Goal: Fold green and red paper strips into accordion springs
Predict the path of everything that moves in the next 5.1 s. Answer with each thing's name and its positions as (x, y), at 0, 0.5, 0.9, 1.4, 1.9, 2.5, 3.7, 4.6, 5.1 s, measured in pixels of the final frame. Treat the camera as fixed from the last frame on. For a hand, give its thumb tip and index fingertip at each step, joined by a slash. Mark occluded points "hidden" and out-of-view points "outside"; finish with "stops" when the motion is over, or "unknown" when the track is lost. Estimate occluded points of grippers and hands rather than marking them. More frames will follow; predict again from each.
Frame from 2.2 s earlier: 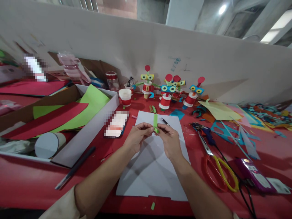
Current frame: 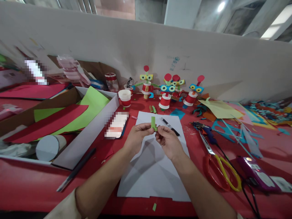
left hand: (156, 130)/(156, 126) (155, 129)/(155, 125) (157, 129)/(157, 125) (153, 125)/(151, 126) (154, 126)/(151, 121) (153, 129)/(152, 123) (155, 129)/(153, 125) (155, 130)/(155, 124) (156, 129)/(156, 126)
right hand: (157, 127)/(159, 133) (154, 128)/(156, 125) (157, 127)/(158, 126) (153, 130)/(155, 125) (154, 130)/(154, 124) (154, 130)/(152, 127) (154, 130)/(152, 128) stops

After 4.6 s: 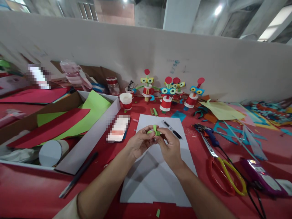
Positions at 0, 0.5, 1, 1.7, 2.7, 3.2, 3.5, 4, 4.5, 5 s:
folded green paper strip: (155, 131) (155, 131) (153, 130) (155, 130) (152, 132) (150, 137) (153, 132) (158, 130) (156, 132) (156, 129)
left hand: (157, 133)/(157, 127) (159, 133)/(158, 129) (156, 132)/(154, 127) (156, 132)/(152, 130) (155, 130)/(152, 130) (153, 131)/(150, 129) (156, 131)/(156, 128) (159, 133)/(157, 129) (157, 133)/(154, 128) (156, 131)/(152, 127)
right hand: (157, 135)/(154, 133) (157, 136)/(155, 132) (155, 134)/(157, 128) (156, 133)/(157, 126) (155, 134)/(156, 131) (154, 136)/(154, 132) (159, 130)/(159, 128) (158, 130)/(159, 129) (157, 133)/(158, 129) (154, 134)/(156, 127)

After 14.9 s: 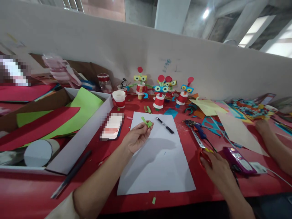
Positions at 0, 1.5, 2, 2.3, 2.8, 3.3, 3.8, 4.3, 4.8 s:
red and yellow handled scissors: (204, 150) (167, 155) (167, 153) (165, 153) (164, 154) (162, 154) (194, 151) (195, 146) (195, 146)
blue hot glue gun: (196, 126) (196, 126) (196, 126) (196, 126) (196, 126) (196, 126) (196, 126) (196, 126) (205, 114)
right hand: (204, 156)/(202, 151) (172, 166)/(171, 150) (172, 163)/(172, 147) (171, 164)/(172, 147) (170, 165)/(170, 149) (170, 166)/(168, 150) (195, 157)/(196, 151) (201, 136)/(201, 134) (199, 125)/(201, 123)

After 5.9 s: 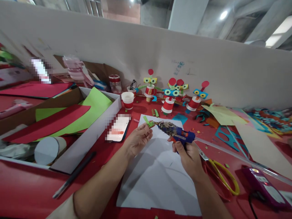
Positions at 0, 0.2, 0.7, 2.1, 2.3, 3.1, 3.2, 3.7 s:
folded green paper strip: (149, 123) (149, 123) (150, 123) (146, 121) (148, 122) (155, 136) (156, 138) (160, 146)
blue hot glue gun: (177, 133) (174, 134) (170, 140) (208, 134) (209, 135) (211, 141) stops
left hand: (149, 126)/(148, 124) (149, 126)/(148, 124) (151, 126)/(150, 123) (148, 123)/(146, 122) (149, 124)/(148, 123) (157, 144)/(162, 139) (156, 145)/(163, 140) (156, 145)/(162, 147)
right hand: (176, 140)/(170, 140) (174, 142)/(168, 141) (170, 147)/(169, 138) (206, 134)/(206, 140) unknown

